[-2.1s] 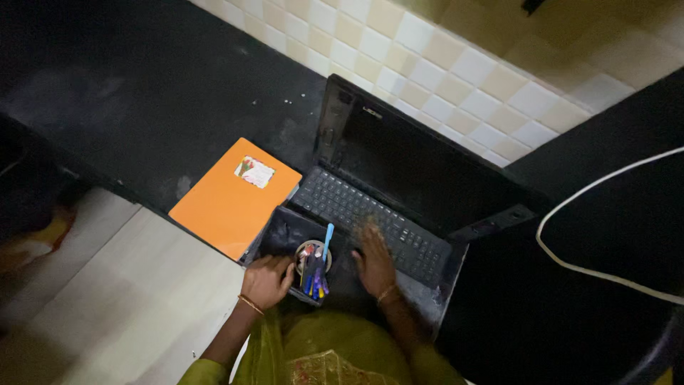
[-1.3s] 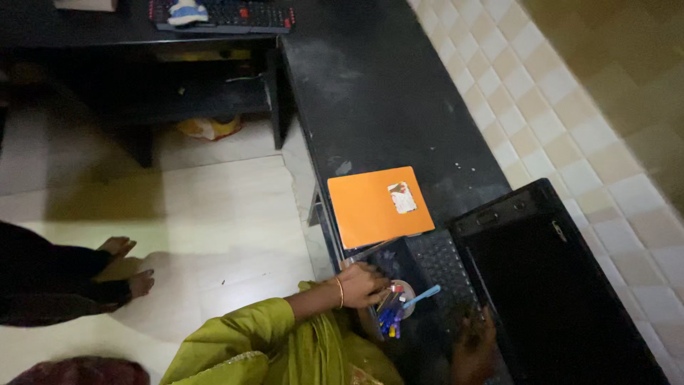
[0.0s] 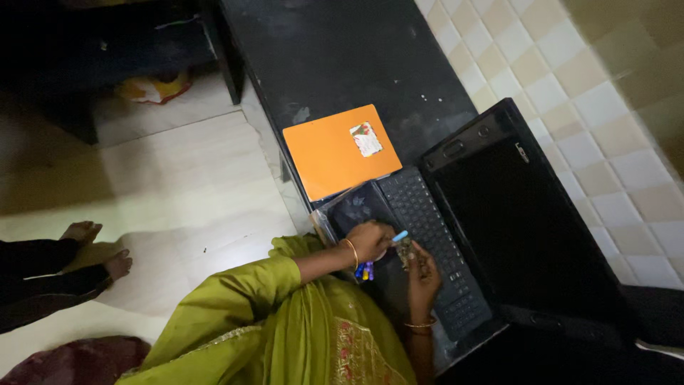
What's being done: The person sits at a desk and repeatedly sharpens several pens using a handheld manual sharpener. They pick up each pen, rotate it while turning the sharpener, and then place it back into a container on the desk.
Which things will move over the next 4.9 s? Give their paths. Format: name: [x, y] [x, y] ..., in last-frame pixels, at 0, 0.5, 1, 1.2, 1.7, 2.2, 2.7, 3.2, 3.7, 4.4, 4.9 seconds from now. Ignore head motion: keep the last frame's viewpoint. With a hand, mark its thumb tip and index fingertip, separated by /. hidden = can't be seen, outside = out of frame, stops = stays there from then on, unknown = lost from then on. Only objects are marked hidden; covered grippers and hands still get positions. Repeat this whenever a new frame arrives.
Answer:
checked olive cloth: [405, 251] [403, 250] [402, 250] [398, 245] [401, 231] [404, 217] [406, 203] [413, 245] [443, 273] [450, 272] [437, 263]
light blue pen: [391, 243] [362, 212] [372, 220] [370, 221] [342, 215] [356, 210] [362, 233] [359, 238] [362, 242] [378, 233] [382, 232]
light blue pen cap: [401, 235] [356, 175] [381, 204] [377, 207] [345, 202] [361, 196] [373, 217] [376, 216] [381, 220] [390, 222] [396, 221]
left hand: [393, 242]/[393, 238] [358, 191]/[365, 194] [378, 215]/[384, 222] [372, 216]/[380, 225] [345, 210]/[354, 214] [356, 208]/[368, 209] [364, 226]/[376, 226] [366, 225]/[376, 230] [374, 228]/[381, 233] [381, 230]/[388, 235] [384, 231]/[392, 234]
right hand: [412, 256]/[416, 246] [410, 254]/[415, 244] [406, 253]/[407, 243] [403, 250]/[404, 234] [398, 191]/[402, 177] [424, 235]/[426, 224] [407, 210]/[401, 197] [417, 254]/[410, 240] [440, 279]/[437, 267] [460, 263]/[462, 252] [429, 277]/[432, 262]

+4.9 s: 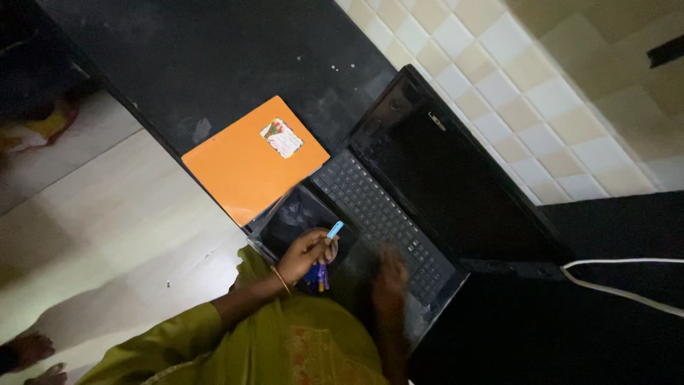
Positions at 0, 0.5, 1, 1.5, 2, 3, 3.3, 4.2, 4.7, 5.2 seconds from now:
checked olive cloth: [389, 253] [326, 179] [386, 262] [409, 240] [413, 298] [384, 289] [383, 287] [396, 269] [381, 273] [381, 279]
light blue pen: [325, 242] [326, 241] [330, 246] [333, 247] [341, 254] [349, 298] [341, 289] [368, 281] [389, 311] [366, 343]
light blue pen cap: [335, 229] [334, 229] [341, 235] [343, 237] [354, 243] hidden hidden hidden hidden hidden
left hand: [325, 242]/[335, 241] [326, 240]/[337, 240] [332, 246]/[343, 246] [333, 248]/[343, 248] [343, 256]/[350, 252] [363, 282]/[374, 289] [353, 282]/[363, 273] [361, 286]/[374, 273] [359, 294]/[374, 285] [363, 292]/[376, 299]
right hand: [384, 270]/[384, 254] [335, 190]/[319, 179] [392, 276]/[382, 263] [404, 253]/[404, 237] [415, 304]/[416, 300] [378, 287]/[379, 281] [375, 285]/[382, 280] [389, 280]/[389, 268] [385, 276]/[385, 262] [391, 284]/[388, 269]

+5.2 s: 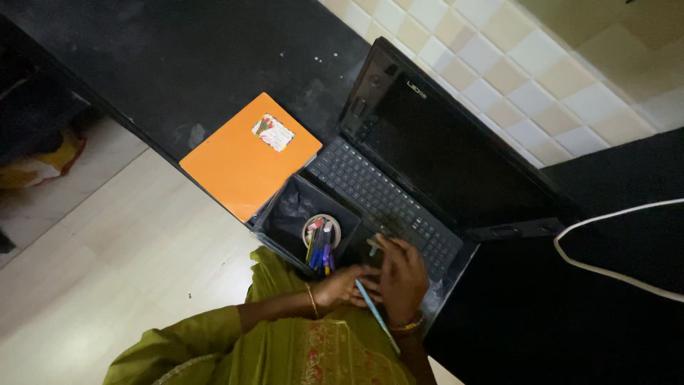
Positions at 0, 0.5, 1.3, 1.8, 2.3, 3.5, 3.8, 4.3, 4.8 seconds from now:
checked olive cloth: [377, 247] [369, 277] [376, 286] [393, 262] [395, 258] [380, 267] [406, 255] [376, 269] [385, 265]
light blue pen: [376, 315] [354, 283] [362, 297] [367, 303] [398, 263] [397, 260] [400, 266] [401, 251] [400, 260]
left hand: [366, 266]/[382, 272] [367, 234]/[375, 221] [380, 301]/[379, 235] [381, 309]/[373, 235] [378, 273]/[378, 284] [372, 268]/[372, 293] [375, 271]/[371, 288] [368, 265]/[368, 281] [368, 268]/[368, 285]
right hand: [388, 250]/[382, 236] [366, 278]/[361, 266] [375, 287]/[373, 276] [383, 272]/[383, 259] [409, 256]/[402, 259] [383, 270]/[376, 261] [427, 251]/[407, 248] [399, 253]/[378, 256] [409, 256]/[389, 260]

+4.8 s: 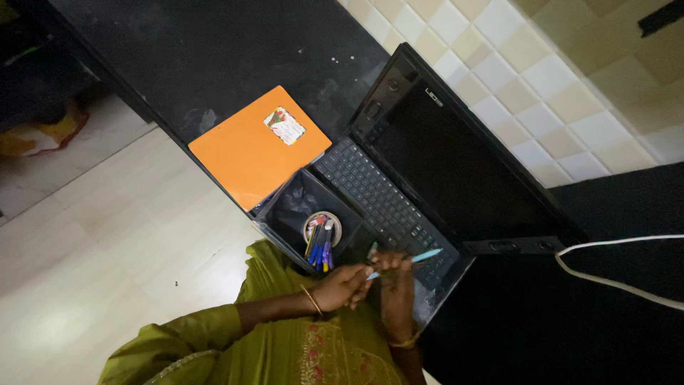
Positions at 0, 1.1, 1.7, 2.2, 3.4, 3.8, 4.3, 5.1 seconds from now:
checked olive cloth: [387, 267] [389, 297] [393, 297] [397, 289] [398, 276] [398, 276] [392, 275] [413, 270]
light blue pen: [404, 263] [384, 270] [376, 278] [351, 278] hidden hidden hidden hidden
purple pen: hidden hidden [331, 259] [352, 243] [360, 277] [367, 266] [376, 262] [384, 265]
purple pen cap: hidden hidden hidden [366, 233] [381, 278] hidden hidden [389, 282]
left hand: [369, 270]/[366, 287] [332, 229]/[341, 214] [329, 254]/[337, 246] [359, 244]/[364, 244] [352, 282]/[369, 276] [358, 271]/[369, 262] [362, 273]/[377, 261] [371, 280]/[386, 261]
right hand: [411, 261]/[391, 263] [387, 292]/[392, 278] [387, 299]/[393, 286] [406, 276]/[400, 274] [388, 278]/[405, 265] [396, 276]/[400, 253] [384, 268]/[386, 257] [404, 258]/[406, 247]

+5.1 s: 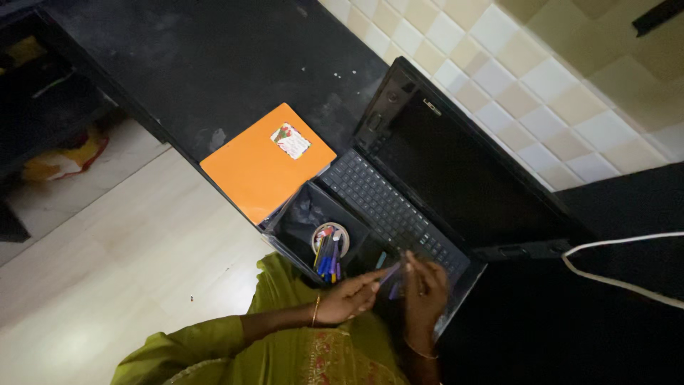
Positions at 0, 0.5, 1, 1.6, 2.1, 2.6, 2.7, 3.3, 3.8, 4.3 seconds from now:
checked olive cloth: [418, 278] [402, 283] [397, 287] [404, 292] [401, 299] [389, 278] [387, 280] [382, 275] [387, 275] [400, 272]
purple pen: [389, 273] [385, 271] [375, 271] [380, 277] [374, 280] [393, 278] [392, 276] [375, 277] [377, 273] [391, 269]
left hand: [376, 289]/[391, 269] [373, 285]/[388, 269] [364, 284]/[383, 276] [368, 290]/[388, 285] [366, 289]/[387, 288] [374, 288]/[368, 309] [371, 282]/[362, 302] [368, 280]/[371, 289] [366, 277]/[359, 294] [373, 280]/[369, 286]
right hand: [409, 266]/[410, 255] [398, 269]/[401, 256] [385, 274]/[386, 264] [392, 277]/[395, 267] [384, 286]/[385, 275] [404, 274]/[396, 258] [400, 281]/[388, 262] [380, 281]/[374, 276] [384, 281]/[379, 275] [398, 271]/[393, 272]

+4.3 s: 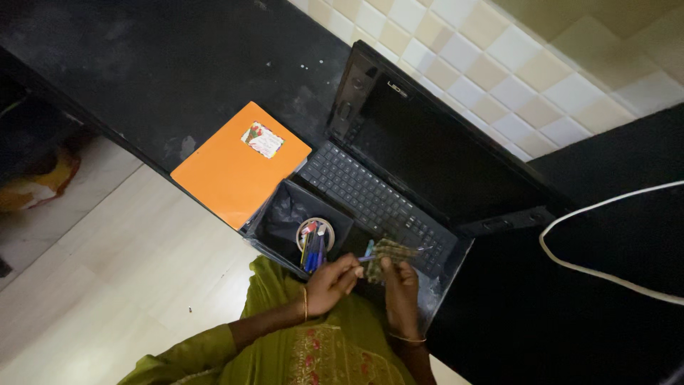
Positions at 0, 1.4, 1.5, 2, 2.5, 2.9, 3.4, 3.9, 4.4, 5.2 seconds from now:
checked olive cloth: [387, 258] [376, 290] [377, 290] [394, 282] [386, 283] [414, 286] [418, 287] [382, 281] [378, 289] [391, 291]
purple pen: [376, 257] hidden hidden [377, 254] [363, 260] stops
purple pen: hidden hidden hidden hidden hidden hidden [325, 265] [362, 265] [366, 278] [378, 280]
left hand: [359, 270]/[357, 277] [358, 280]/[369, 270] [360, 280]/[371, 263] [311, 254]/[332, 250] [313, 256]/[326, 251] [310, 251]/[327, 247] [316, 253]/[326, 250] [359, 273]/[363, 267] [363, 284]/[369, 276] [364, 289]/[368, 278]
right hand: [384, 258]/[380, 258] [373, 282]/[373, 267] [375, 282]/[376, 271] [397, 270]/[394, 267] [381, 277]/[391, 260] [408, 282]/[416, 271] [418, 282]/[427, 278] [386, 279]/[389, 261] [381, 275]/[380, 270] [398, 275]/[395, 271]

